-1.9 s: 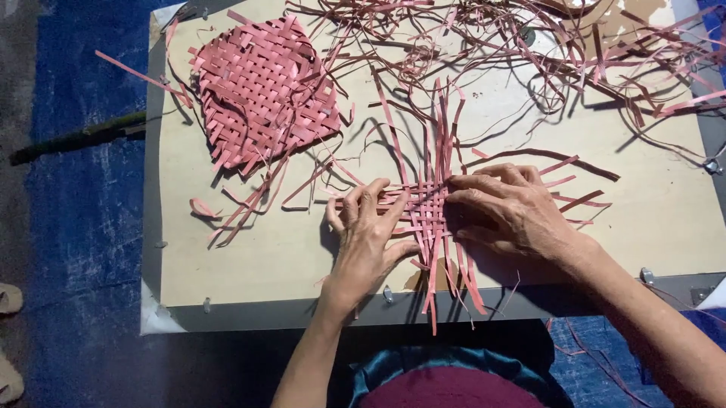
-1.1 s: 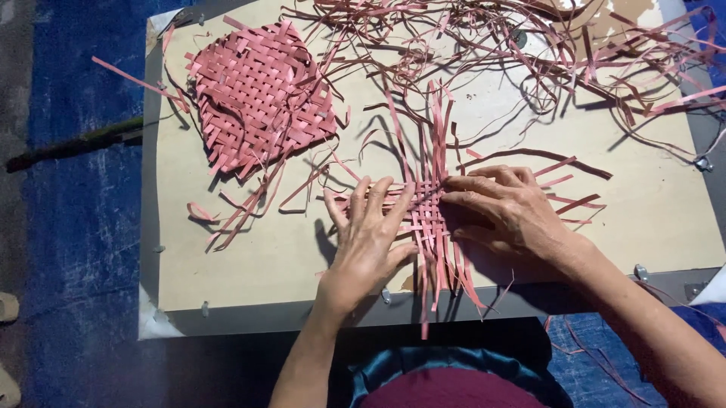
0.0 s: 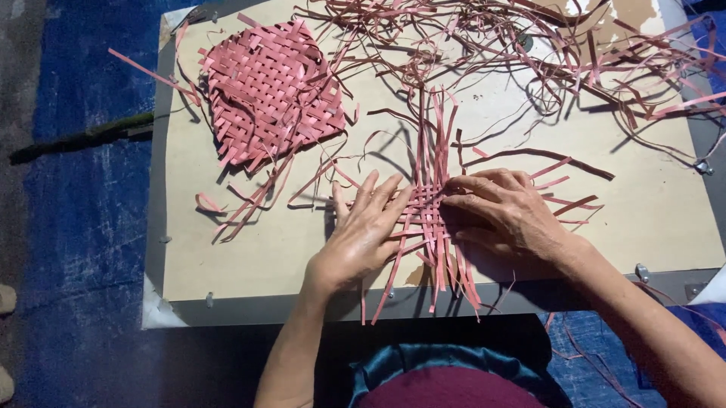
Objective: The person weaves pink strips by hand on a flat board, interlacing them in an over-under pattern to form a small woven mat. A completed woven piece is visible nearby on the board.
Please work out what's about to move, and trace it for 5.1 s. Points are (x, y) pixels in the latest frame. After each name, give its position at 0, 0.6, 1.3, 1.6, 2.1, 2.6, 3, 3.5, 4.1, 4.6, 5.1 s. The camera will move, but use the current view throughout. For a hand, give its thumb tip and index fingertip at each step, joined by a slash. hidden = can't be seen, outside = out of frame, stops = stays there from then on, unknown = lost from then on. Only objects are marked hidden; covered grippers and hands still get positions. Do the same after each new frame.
small unfinished pink woven mat: (427, 210) (425, 209) (425, 212) (424, 208) (433, 204) (413, 213) (413, 214) (414, 214) (426, 211) stops
left hand: (397, 251)/(411, 188) (402, 262)/(409, 196) (409, 235)/(421, 187) (406, 239)/(407, 180) (420, 231)/(401, 179) (395, 246)/(390, 191) (396, 245)/(394, 190) (394, 246)/(393, 190) (439, 233)/(436, 179) (447, 226)/(444, 175) (443, 224)/(446, 174)
right hand: (455, 237)/(445, 202) (454, 234)/(444, 201) (454, 236)/(441, 200) (462, 226)/(453, 192) (472, 244)/(480, 192) (462, 209)/(432, 170) (452, 233)/(444, 185) (460, 211)/(438, 182) (487, 211)/(464, 193) (477, 202)/(453, 188) (474, 201)/(453, 184)

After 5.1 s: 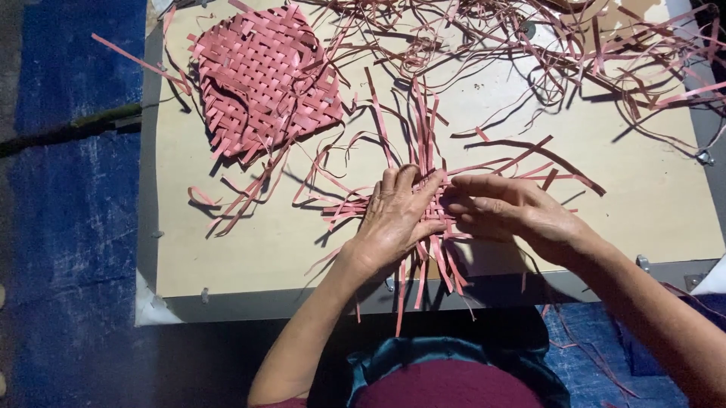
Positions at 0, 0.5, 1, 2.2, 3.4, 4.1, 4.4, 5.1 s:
single long pink strip: hidden hidden hidden hidden (531, 47) (557, 66) (577, 81) (401, 150)
left hand: (441, 225)/(444, 174) (435, 240)/(439, 180) (434, 235)/(438, 178) (430, 235)/(439, 174) (434, 230)/(435, 174) (435, 228)/(433, 181) (383, 157)/(390, 129) (392, 131)/(377, 118)
right hand: (473, 202)/(451, 184) (466, 197)/(444, 178) (455, 205)/(442, 180) (507, 47)/(515, 31) (524, 24)/(531, 28) outside (602, 51)/(588, 25) (469, 174)/(452, 166)

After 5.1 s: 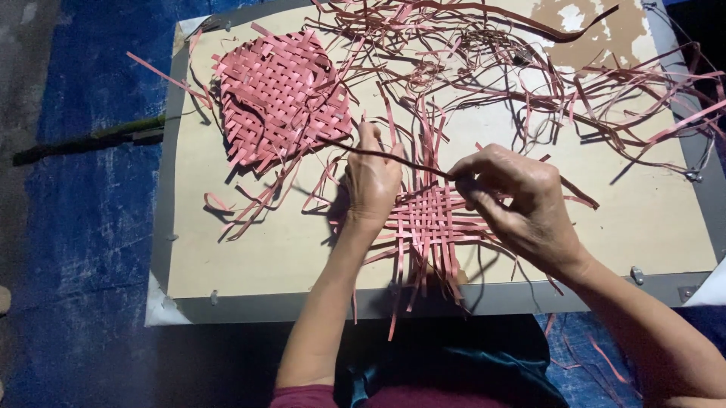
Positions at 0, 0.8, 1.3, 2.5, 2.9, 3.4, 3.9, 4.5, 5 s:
single long pink strip: (406, 162) (413, 139) (424, 123) (426, 157) (428, 164) (425, 171) (419, 158) (407, 175) (407, 175)
left hand: (397, 147)/(384, 135) (400, 138)/(386, 123) (392, 138)/(407, 124) (392, 178)/(407, 181) (402, 168)/(415, 165) (394, 179)/(415, 166) (411, 174)/(407, 179) (394, 163)/(402, 168) (393, 165)/(401, 157)
right hand: (467, 184)/(452, 177) (428, 153)/(421, 153) (419, 129)/(415, 132) (434, 160)/(434, 160) (435, 170)/(431, 175) (433, 174)/(436, 175) (432, 156)/(426, 145) (422, 160)/(427, 152) (431, 157)/(422, 140)

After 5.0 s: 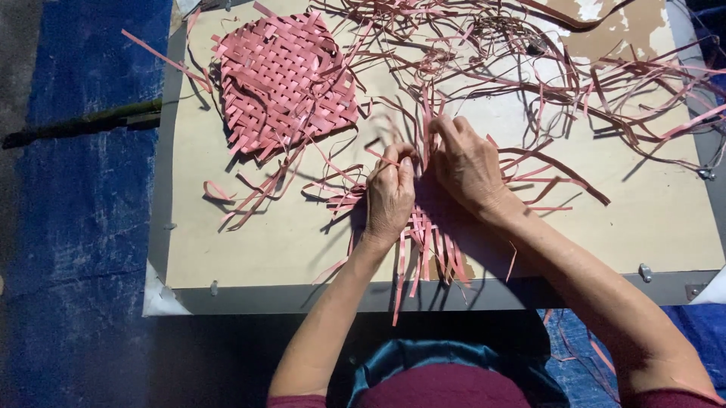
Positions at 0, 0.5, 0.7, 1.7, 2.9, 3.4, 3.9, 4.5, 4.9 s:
single long pink strip: (419, 170) (413, 151) (415, 152) (423, 167) (439, 173) (448, 147) (449, 149) (448, 155) (451, 154)
left hand: (405, 159)/(414, 152) (400, 162)/(408, 138) (401, 161)/(405, 138) (403, 152)/(402, 142) (427, 183)/(436, 164) (420, 175)/(425, 167) stops
right hand: (443, 151)/(435, 134) (444, 145)/(433, 146) (443, 152)/(432, 145) (451, 168)/(444, 164) (454, 171)/(451, 166) (529, 148)/(541, 115) (467, 159)/(458, 137) (441, 172)/(443, 159) (438, 170)/(441, 176)

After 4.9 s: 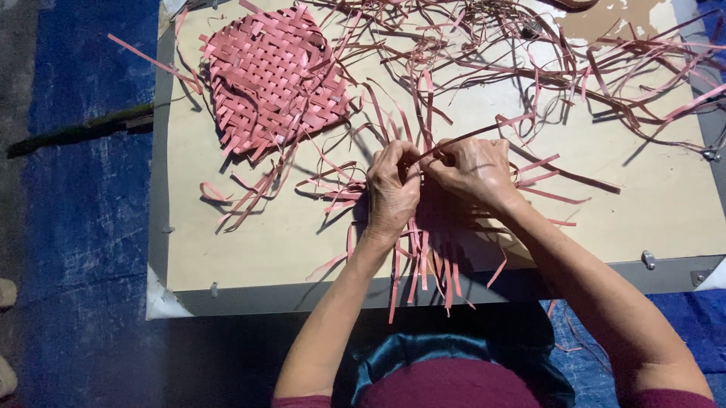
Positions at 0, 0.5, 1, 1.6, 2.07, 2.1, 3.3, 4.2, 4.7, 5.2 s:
single long pink strip: (442, 145) (440, 142) (439, 140) (435, 136) (436, 159) (436, 159) (440, 162) (439, 173) (440, 175) (437, 168)
left hand: (416, 165)/(417, 156) (416, 164)/(416, 157) (421, 158)/(418, 156) (418, 159)/(412, 159) (413, 138)/(414, 168) (414, 138)/(414, 168) (434, 177)/(427, 167) (425, 163)/(415, 168) (424, 174)/(423, 176) (417, 182)/(421, 165)
right hand: (430, 162)/(434, 168) (425, 161)/(437, 175) (426, 164)/(420, 156) (437, 161)/(440, 151) (436, 154)/(437, 157) (435, 153)/(437, 156) (431, 138)/(436, 154) (475, 118)/(497, 121) (458, 154)/(456, 152) (444, 158)/(448, 152)

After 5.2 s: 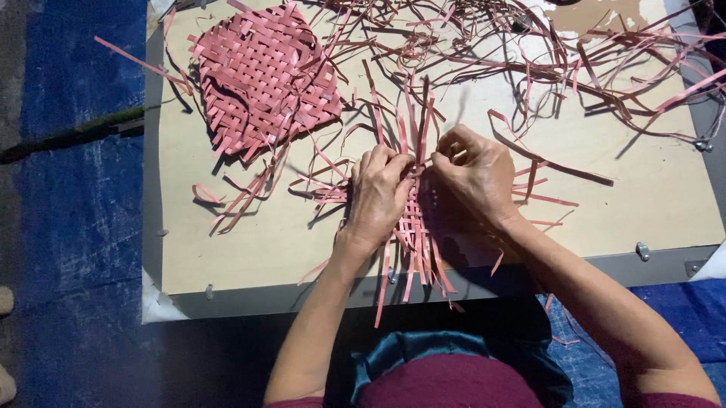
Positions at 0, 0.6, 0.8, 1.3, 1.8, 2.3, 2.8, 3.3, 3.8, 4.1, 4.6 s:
left hand: (409, 181)/(411, 165) (408, 179)/(411, 160) (407, 182)/(425, 151) (415, 176)/(421, 162) (415, 174)/(420, 161) (420, 170)/(417, 162) (420, 167)/(415, 158) (415, 164)/(414, 159) (417, 166)/(411, 161) (419, 168)/(416, 162) (411, 194)/(399, 165)
right hand: (434, 156)/(437, 150) (442, 166)/(444, 156) (441, 170)/(436, 156) (446, 154)/(436, 144) (426, 160)/(424, 136) (426, 157)/(427, 150) (423, 156)/(419, 141) (427, 163)/(427, 156) (431, 172)/(428, 158) (451, 169)/(448, 151) (441, 189)/(437, 162)

